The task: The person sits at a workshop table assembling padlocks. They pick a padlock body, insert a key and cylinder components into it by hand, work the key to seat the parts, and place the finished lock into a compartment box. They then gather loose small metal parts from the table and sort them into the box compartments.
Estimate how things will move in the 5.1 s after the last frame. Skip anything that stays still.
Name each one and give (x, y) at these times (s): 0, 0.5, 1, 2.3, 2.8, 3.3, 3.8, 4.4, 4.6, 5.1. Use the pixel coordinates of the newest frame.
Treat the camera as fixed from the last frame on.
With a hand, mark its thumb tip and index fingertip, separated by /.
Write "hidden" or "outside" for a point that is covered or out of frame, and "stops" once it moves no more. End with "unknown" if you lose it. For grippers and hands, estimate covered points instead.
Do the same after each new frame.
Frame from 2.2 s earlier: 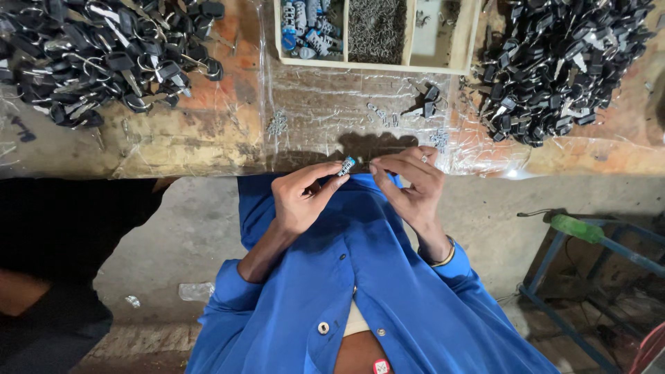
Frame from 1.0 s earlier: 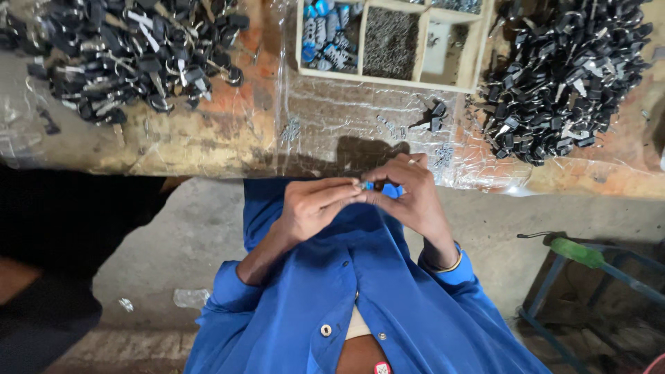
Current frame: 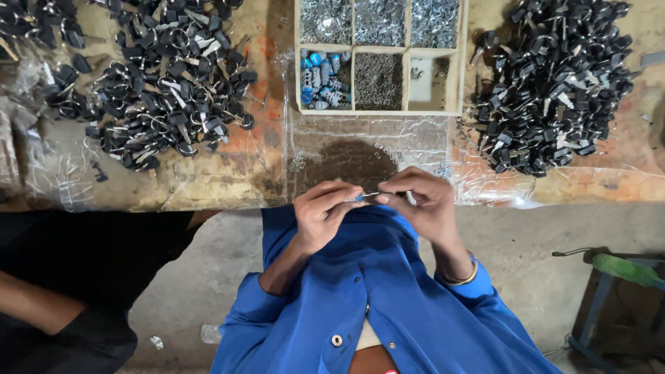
blue-capped lock cylinder: hidden hidden hidden (345, 54) (373, 73) (372, 74) (369, 78) (365, 81) (365, 83) (370, 77)
black-headed keys on a ring: hidden hidden (506, 39) (431, 129) (428, 129) (425, 129) (421, 129) hidden hidden hidden
left hand: (357, 201)/(358, 190) (371, 200)/(365, 194) (373, 195)/(367, 184) (352, 89)/(337, 83) (376, 82)/(373, 63) (367, 86)/(368, 68) (364, 92)/(362, 71) stops
right hand: (378, 202)/(380, 189) (569, 82)/(525, 78) (500, 44)/(500, 22) (433, 140)/(440, 124) (392, 86)/(395, 72) (388, 76)/(394, 66) (387, 75)/(384, 67) (381, 80)/(376, 72) (380, 80)/(375, 73) (382, 86)/(386, 74)

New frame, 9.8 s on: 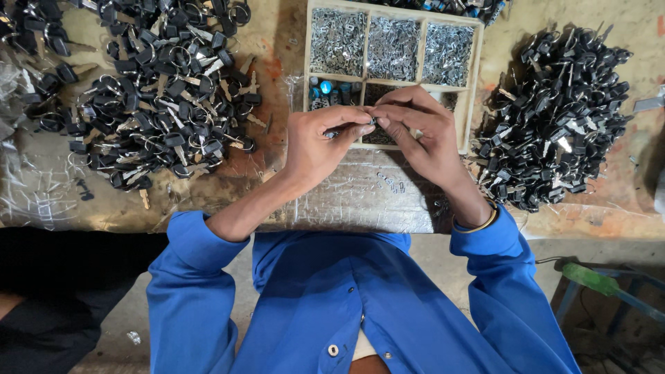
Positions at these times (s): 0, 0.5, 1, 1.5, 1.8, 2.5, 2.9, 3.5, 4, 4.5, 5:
right hand: (381, 122)/(373, 109) (390, 113)/(390, 103) (389, 115)/(388, 106) (392, 110)/(390, 98) (392, 110)/(391, 103) (391, 110)/(393, 101) (389, 113)/(392, 104) (390, 121)/(389, 111) (394, 123)/(384, 109) (395, 115)/(395, 103) (431, 136)/(435, 127)

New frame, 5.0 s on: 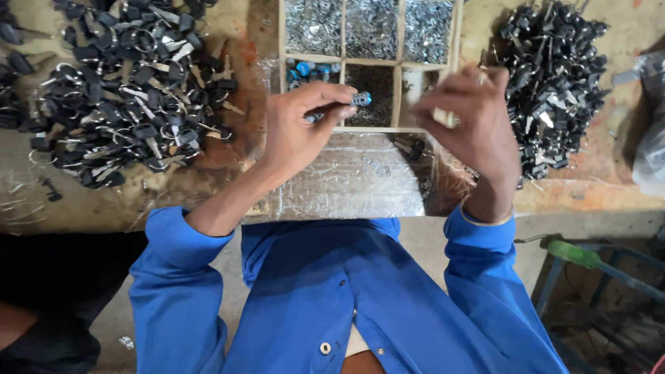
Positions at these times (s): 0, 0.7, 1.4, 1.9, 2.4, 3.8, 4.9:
blue-capped lock cylinder: (359, 100) (331, 177) (331, 213) (342, 211) (348, 209) (341, 205) (296, 210)
left hand: (349, 107)/(347, 97) (321, 184)/(316, 175) (327, 225)/(324, 210) (337, 222)/(333, 208) (340, 221)/(339, 209) (337, 216)/(332, 204) (290, 221)/(287, 210)
right hand: (414, 120)/(417, 110) (416, 188)/(429, 179) (391, 222)/(419, 189) (377, 219)/(382, 214) (356, 216)/(364, 209) (351, 212)/(356, 205) (331, 234)/(321, 226)

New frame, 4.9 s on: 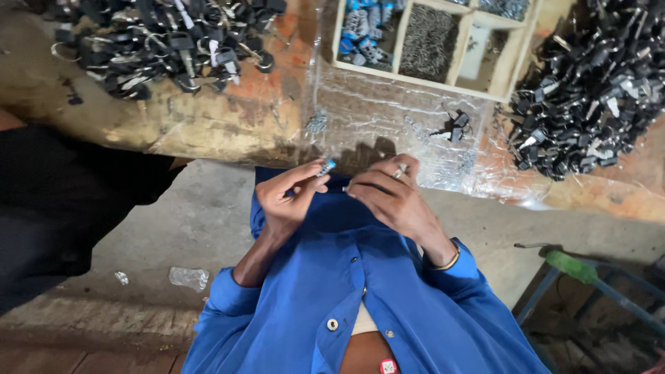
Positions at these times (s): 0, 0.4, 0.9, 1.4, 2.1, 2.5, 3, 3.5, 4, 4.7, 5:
blue-capped lock cylinder: (326, 167) (361, 171) (364, 171) (363, 172) (362, 171) (366, 169) (368, 174) (364, 176) (362, 175) (366, 173) (367, 172)
left hand: (318, 177)/(317, 166) (351, 182)/(353, 169) (350, 184)/(357, 172) (348, 180)/(353, 170) (355, 181)/(354, 167) (350, 183)/(355, 169) (352, 185)/(357, 174) (359, 187)/(355, 173) stops
right hand: (359, 198)/(351, 188) (376, 179)/(380, 167) (368, 180)/(379, 172) (402, 176)/(424, 155) (382, 189)/(386, 184) (368, 181)/(379, 175) (370, 190)/(373, 182) (418, 189)/(438, 171) (419, 194)/(425, 190) (398, 185)/(404, 178) (376, 186)/(389, 175)

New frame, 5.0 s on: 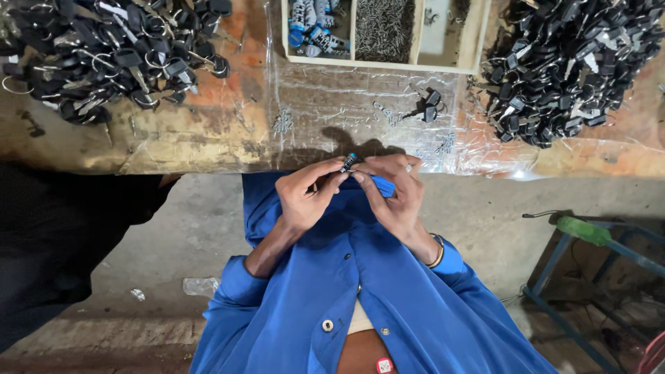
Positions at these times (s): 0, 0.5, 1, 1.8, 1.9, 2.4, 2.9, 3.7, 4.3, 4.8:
blue-capped lock cylinder: (348, 162) (356, 167) (347, 163) (352, 161) (352, 160) (362, 180) (354, 171) hidden hidden hidden
black-headed keys on a ring: (428, 105) (428, 105) (428, 105) (428, 105) (428, 105) (428, 105) (444, 167) hidden hidden hidden
black-headed keys on a ring: hidden hidden hidden hidden hidden hidden hidden hidden (509, 97) (540, 97)
left hand: (342, 175)/(337, 163) (347, 179)/(344, 168) (343, 174)/(339, 155) (344, 172)/(344, 160) (343, 173)/(345, 161) (352, 191)/(359, 181) (349, 174)/(349, 162) (359, 186)/(350, 174) (361, 183)/(355, 166) (330, 36)/(326, 13)
right hand: (357, 175)/(368, 162) (367, 183)/(380, 164) (400, 175)/(413, 160) (360, 173)/(373, 157) (356, 170)/(370, 151) (356, 202)/(367, 184) (437, 166)/(445, 154) (446, 169)/(444, 167) (500, 105)/(513, 89) (540, 95)/(543, 89)

